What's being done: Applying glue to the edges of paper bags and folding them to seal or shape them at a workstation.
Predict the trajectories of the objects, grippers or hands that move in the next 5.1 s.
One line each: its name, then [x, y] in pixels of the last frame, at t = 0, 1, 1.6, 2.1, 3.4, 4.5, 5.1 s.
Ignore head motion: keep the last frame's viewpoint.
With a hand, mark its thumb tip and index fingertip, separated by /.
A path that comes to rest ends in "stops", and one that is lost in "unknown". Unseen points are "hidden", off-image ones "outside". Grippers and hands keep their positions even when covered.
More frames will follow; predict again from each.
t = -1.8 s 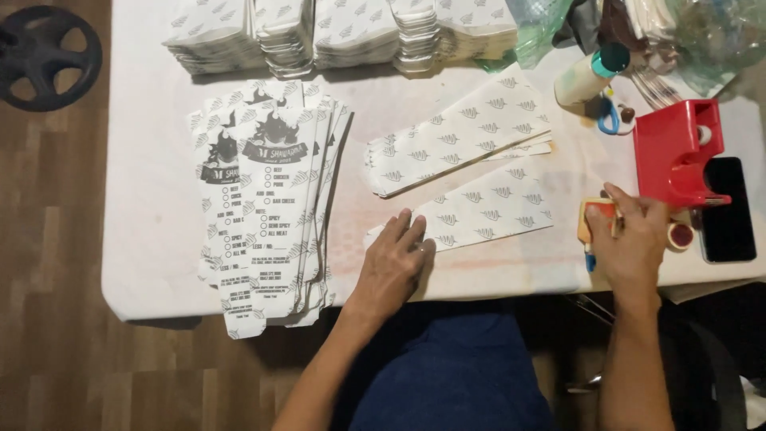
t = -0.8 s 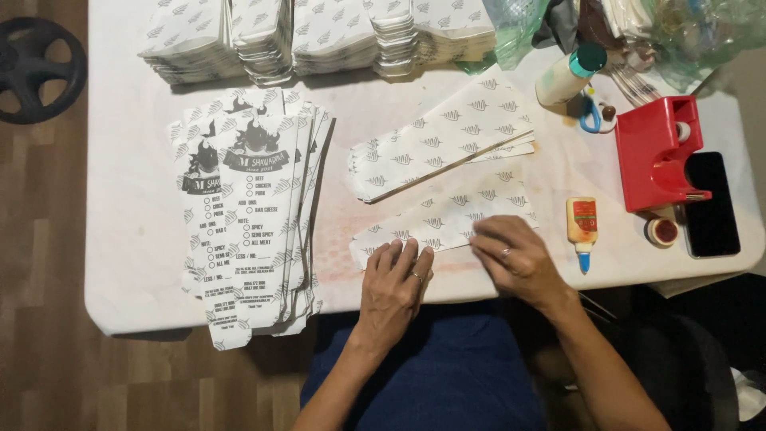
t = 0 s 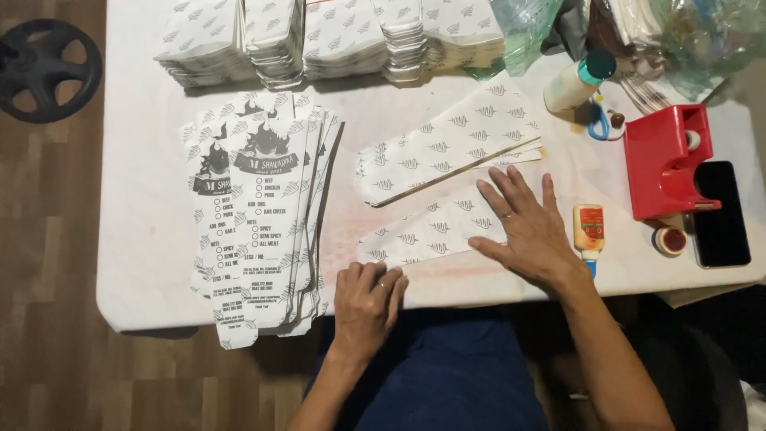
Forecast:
small glue bottle with blue nozzle: [589, 231] [589, 231] [589, 231] [589, 231] [615, 237] [438, 254] [604, 231]
white printed paper bag: [452, 225] [454, 224] [407, 266] [248, 230] stops
white printed paper bag: [452, 141] [452, 141] [447, 137] [451, 234] [474, 224] [477, 213] [467, 227]
left hand: [409, 279]/[401, 271] [456, 290]/[434, 236] [368, 296]/[360, 258] [365, 258]/[354, 243] [416, 241]/[412, 238] [416, 230]/[415, 232] [433, 267]/[436, 263]
right hand: [469, 242]/[478, 184] [448, 330]/[468, 242] [508, 170]/[479, 133] [478, 265]/[476, 237] [609, 229]/[631, 230] [436, 257]/[448, 251] [537, 238]/[536, 237]

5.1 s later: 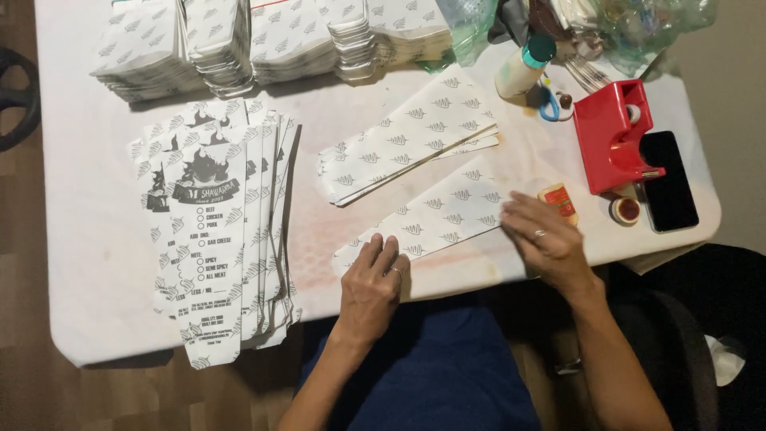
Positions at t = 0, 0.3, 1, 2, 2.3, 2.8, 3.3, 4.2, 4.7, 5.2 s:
small glue bottle with blue nozzle: [559, 205] [559, 205] [559, 205] [559, 205] [559, 205] [558, 209] [472, 225] [498, 216] [390, 239] [461, 224]
white printed paper bag: [431, 218] [429, 218] [424, 221] [325, 305] [190, 220] [215, 237] stops
white printed paper bag: [412, 138] [412, 138] [412, 138] [408, 140] [423, 212] [433, 209] [439, 199] [440, 200] [445, 195] [432, 209]
left hand: [402, 261]/[405, 257] [405, 260]/[405, 258] [376, 290]/[363, 283] [265, 292]/[257, 256] [212, 262]/[162, 254] [408, 250]/[398, 230] [388, 230]/[389, 229] [386, 210]/[382, 212] [384, 210]/[382, 212] [396, 238]/[396, 246]
right hand: [499, 222]/[497, 221] [488, 224]/[485, 227] [464, 218]/[470, 167] [445, 160]/[423, 141] [447, 245]/[447, 216] [557, 202]/[566, 191] [469, 232]/[485, 216] [494, 216]/[511, 202] [385, 247]/[397, 229] [534, 205]/[536, 198]

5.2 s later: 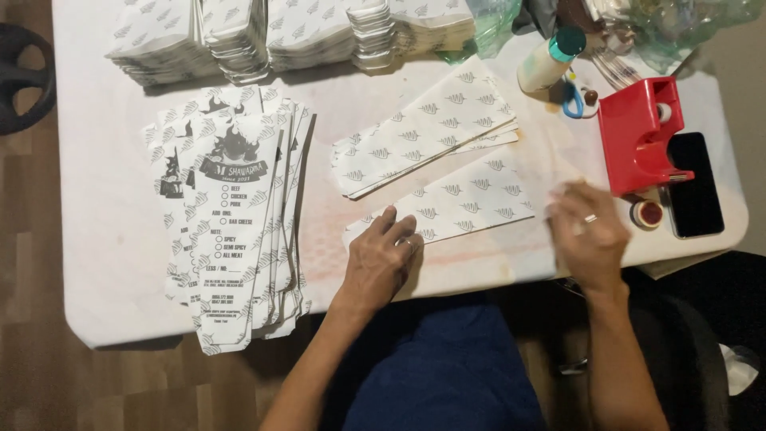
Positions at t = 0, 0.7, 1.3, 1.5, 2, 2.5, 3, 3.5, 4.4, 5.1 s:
small glue bottle with blue nozzle: [478, 222] [589, 203] [589, 203] [589, 203] [589, 203] [589, 203] [573, 196] [596, 211] [582, 221] [409, 249]
white printed paper bag: [449, 205] [442, 203] [437, 210] [449, 206] [462, 224] [228, 211] [218, 228] stops
white printed paper bag: [429, 129] [429, 129] [429, 129] [429, 129] [429, 129] [423, 131] [447, 208] [451, 208] [462, 205] [450, 195]
left hand: [411, 233]/[410, 241] [425, 249]/[422, 241] [395, 256]/[377, 266] [464, 238]/[432, 190] [456, 307]/[442, 230] [218, 252]/[200, 232] [358, 241]/[353, 224] [410, 250]/[406, 233] [396, 216]/[392, 218] [394, 204]/[389, 210]
right hand: [555, 203]/[557, 196] [478, 211]/[475, 209] [469, 226]/[480, 164] [464, 227]/[477, 165] [536, 172]/[521, 154] [466, 158]/[441, 132] [574, 196]/[579, 174] [589, 214]/[612, 195] [574, 219]/[600, 209] [402, 253]/[414, 238]

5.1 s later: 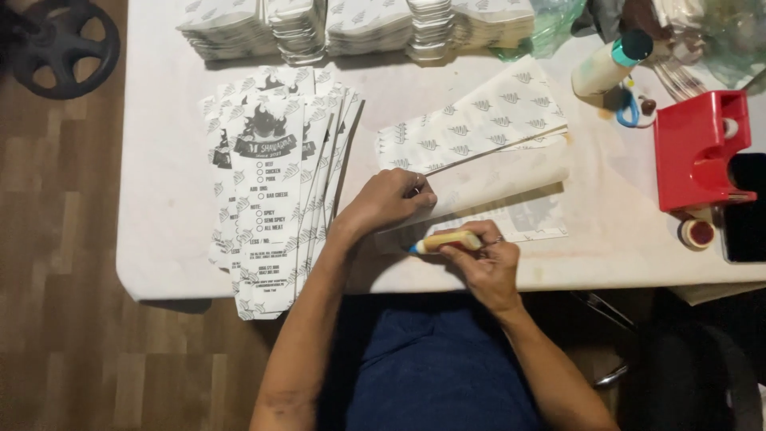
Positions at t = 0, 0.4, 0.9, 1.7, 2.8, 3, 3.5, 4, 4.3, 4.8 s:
small glue bottle with blue nozzle: [448, 242] [540, 218] [625, 222] [625, 222] [625, 222] [625, 222] [625, 222] [652, 229] [565, 237] [653, 237]
white printed paper bag: [493, 194] [489, 205] [476, 213] [477, 214] [485, 234] [498, 268] [291, 186] [286, 200] stops
white printed paper bag: [473, 125] [473, 125] [473, 125] [473, 125] [468, 128] [466, 132] [480, 217] [501, 211] [510, 204] [512, 207]
left hand: [435, 197]/[427, 203] [434, 231]/[433, 223] [448, 244]/[445, 246] [405, 274]/[411, 248] [471, 297]/[481, 225] [441, 296]/[469, 257] [294, 209]/[303, 183] [458, 238]/[458, 235] [450, 226]/[450, 225] [449, 217]/[447, 216]
right hand: [437, 246]/[451, 232] [543, 217]/[565, 207] [529, 240]/[529, 237] [515, 226]/[522, 182] [508, 161]/[501, 129] [508, 157]/[490, 126] [562, 234]/[557, 222] [644, 229]/[668, 218] [554, 242]/[575, 226] [642, 228]/[670, 223]

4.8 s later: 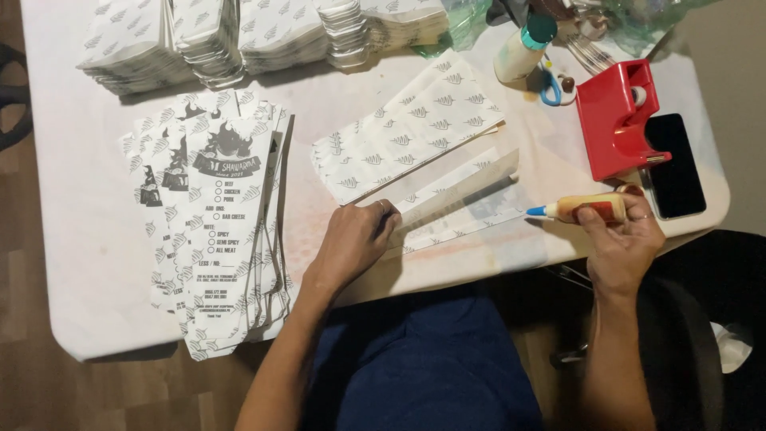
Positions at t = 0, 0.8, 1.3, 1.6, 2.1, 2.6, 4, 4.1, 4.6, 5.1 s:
small glue bottle with blue nozzle: [586, 210] [408, 247] [566, 194] [566, 194] [566, 194] [566, 194] [559, 197] [560, 194] [482, 213] [558, 186]
white printed paper bag: [455, 201] [452, 193] [439, 206] [438, 210] [428, 216] [433, 208] [198, 237] stops
white printed paper bag: [413, 129] [413, 129] [413, 129] [413, 129] [413, 129] [413, 129] [433, 198] [434, 197] [445, 191] [443, 192]
left hand: [394, 220]/[393, 219] [389, 206]/[390, 210] [412, 235]/[407, 228] [427, 238]/[421, 215] [371, 265]/[366, 241] [458, 287]/[410, 211] [406, 246]/[398, 232] [406, 248]/[396, 234] [386, 213]/[383, 212] [386, 212]/[383, 213]
right hand: [578, 202]/[602, 194] [396, 254]/[404, 239] [567, 184]/[582, 169] [468, 239]/[469, 219] [499, 230]/[516, 198] [460, 196]/[490, 148] [552, 196]/[586, 174] [553, 196]/[563, 184] [475, 217]/[488, 205] [553, 185]/[575, 174]

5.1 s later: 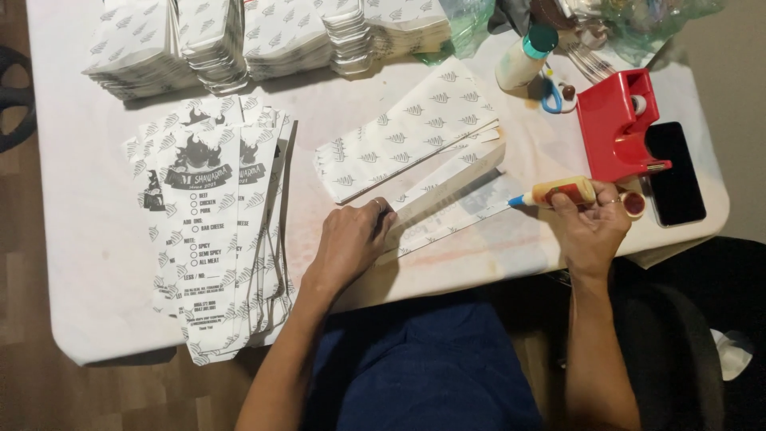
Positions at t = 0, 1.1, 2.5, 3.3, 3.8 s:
small glue bottle with blue nozzle: [559, 193] [531, 196] [569, 199] stops
white printed paper bag: [445, 199] [439, 204] [423, 221] stops
left hand: [389, 218]/[385, 218] [380, 235]/[387, 234] [387, 263]/[387, 259] [398, 266]/[390, 263] [377, 251]/[377, 248]
right hand: [554, 191]/[575, 182] [543, 180]/[554, 168] [481, 236]/[477, 235] [452, 241]/[460, 175] [451, 243]/[458, 171]

